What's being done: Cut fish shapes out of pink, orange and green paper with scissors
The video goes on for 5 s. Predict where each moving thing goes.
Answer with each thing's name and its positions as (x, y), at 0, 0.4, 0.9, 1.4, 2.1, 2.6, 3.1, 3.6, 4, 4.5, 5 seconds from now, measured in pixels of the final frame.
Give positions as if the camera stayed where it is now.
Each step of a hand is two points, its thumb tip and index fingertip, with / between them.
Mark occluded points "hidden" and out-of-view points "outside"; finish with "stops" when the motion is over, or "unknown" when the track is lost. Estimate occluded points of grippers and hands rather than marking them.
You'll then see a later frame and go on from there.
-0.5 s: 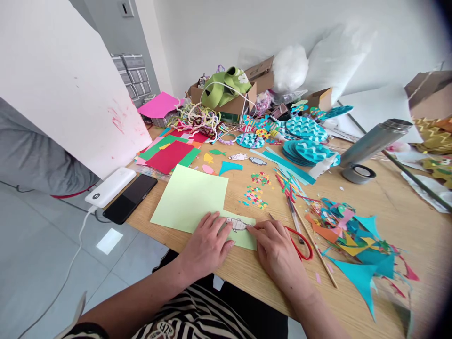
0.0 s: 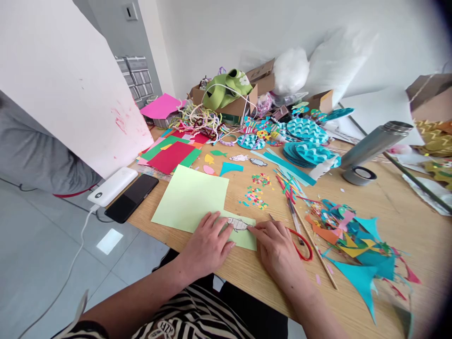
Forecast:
clear pen with black end: (296, 219) (296, 219) (296, 219) (296, 219) (296, 219) (296, 219) (296, 219) (296, 219) (296, 219) (296, 219) (295, 204)
left hand: (233, 244)/(234, 228) (233, 242)/(235, 225) (234, 243)/(236, 225) (233, 243)/(237, 224) (233, 242)/(236, 224) (234, 243)/(237, 224) (233, 243)/(236, 224) (233, 244)/(237, 226) (236, 239)/(239, 226) stops
right hand: (259, 234)/(246, 228) (260, 235)/(247, 226) (261, 235)/(247, 225) (261, 236)/(247, 225) (261, 236)/(247, 224) (262, 233)/(250, 226) (260, 233)/(248, 226) (260, 233)/(248, 227) (261, 234)/(250, 234) (291, 218)/(287, 209) (303, 208)/(293, 196)

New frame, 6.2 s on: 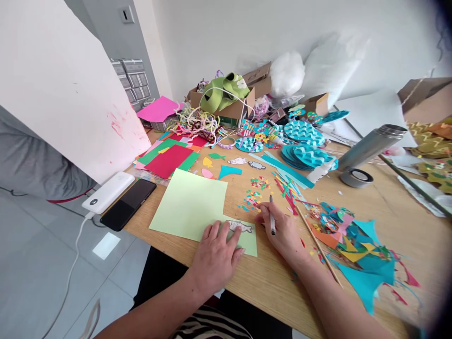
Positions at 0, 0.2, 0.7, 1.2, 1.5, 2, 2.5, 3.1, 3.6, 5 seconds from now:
clear pen with black end: (272, 217) (273, 216) (273, 217) (274, 216) (273, 216) (273, 216) (273, 216) (272, 216) (281, 213) (245, 207)
right hand: (262, 208)/(257, 210) (264, 208)/(258, 211) (263, 208)/(257, 209) (263, 207)/(257, 209) (262, 207)/(257, 209) (263, 208)/(257, 210) (262, 207)/(256, 210) (262, 208)/(256, 210) (269, 205)/(262, 198) (234, 206)/(237, 215)

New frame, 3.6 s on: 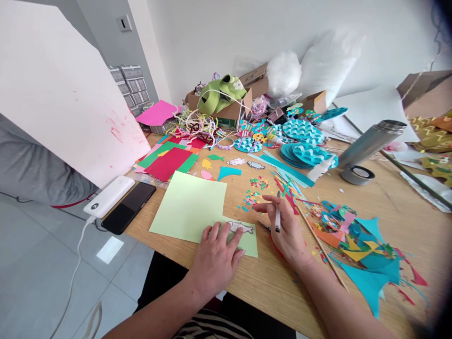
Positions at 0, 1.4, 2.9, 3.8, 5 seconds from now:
clear pen with black end: (278, 213) (245, 208) (243, 208) (239, 207) (240, 205)
right hand: (267, 205)/(261, 198) (233, 206)/(236, 215) (234, 204)/(236, 214) stops

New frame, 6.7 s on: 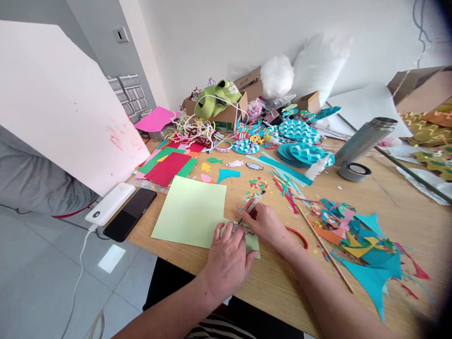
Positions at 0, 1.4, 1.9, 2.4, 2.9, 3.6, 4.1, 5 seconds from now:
clear pen with black end: (252, 206) (261, 205) (262, 232) (261, 232) (260, 232) (260, 232) (260, 233) (269, 227)
right hand: (241, 210)/(246, 217) (247, 201)/(245, 207) (248, 229)/(247, 229) (247, 227)/(244, 227) (247, 227)/(243, 226) (248, 227)/(245, 228) (248, 226)/(244, 228) (255, 217)/(248, 212)

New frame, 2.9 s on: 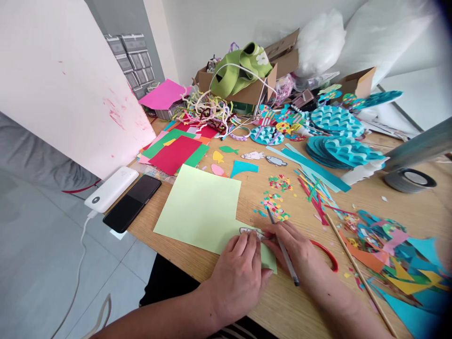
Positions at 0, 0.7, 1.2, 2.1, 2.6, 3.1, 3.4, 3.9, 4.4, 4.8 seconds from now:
clear pen with black end: (282, 248) (283, 247) (282, 248) (296, 244) (282, 210) (276, 213) (275, 214) (280, 213) stops
right hand: (266, 238)/(260, 235) (267, 238)/(262, 238) (266, 237)/(261, 237) (278, 229)/(269, 220) (263, 208)/(263, 222) (260, 214)/(265, 229) (259, 214)/(265, 231) (264, 213)/(271, 231) (266, 214)/(270, 229) (266, 215)/(274, 231)

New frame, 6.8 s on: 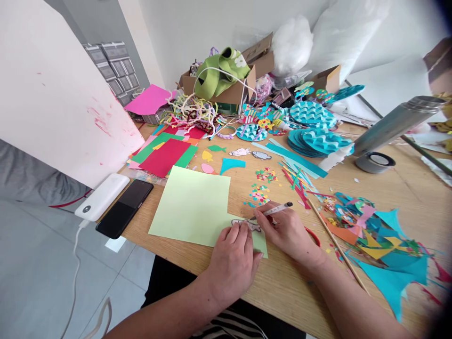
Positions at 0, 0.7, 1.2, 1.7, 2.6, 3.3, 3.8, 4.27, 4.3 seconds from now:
clear pen with black end: (271, 211) (270, 210) (271, 207) (270, 205) (276, 208) (281, 207) (283, 208) stops
left hand: (260, 254)/(251, 228) (260, 254)/(251, 229) (260, 254)/(251, 228) (262, 253)/(257, 228) (261, 250)/(259, 230) (262, 250)/(260, 230) (261, 249)/(259, 229) (253, 244)/(260, 228) (252, 244)/(260, 228)
right hand: (254, 212)/(258, 226) (254, 211)/(259, 227) (258, 209)/(263, 221) (256, 209)/(260, 221) (263, 211)/(263, 222) (269, 210)/(270, 223) (270, 211)/(276, 226) stops

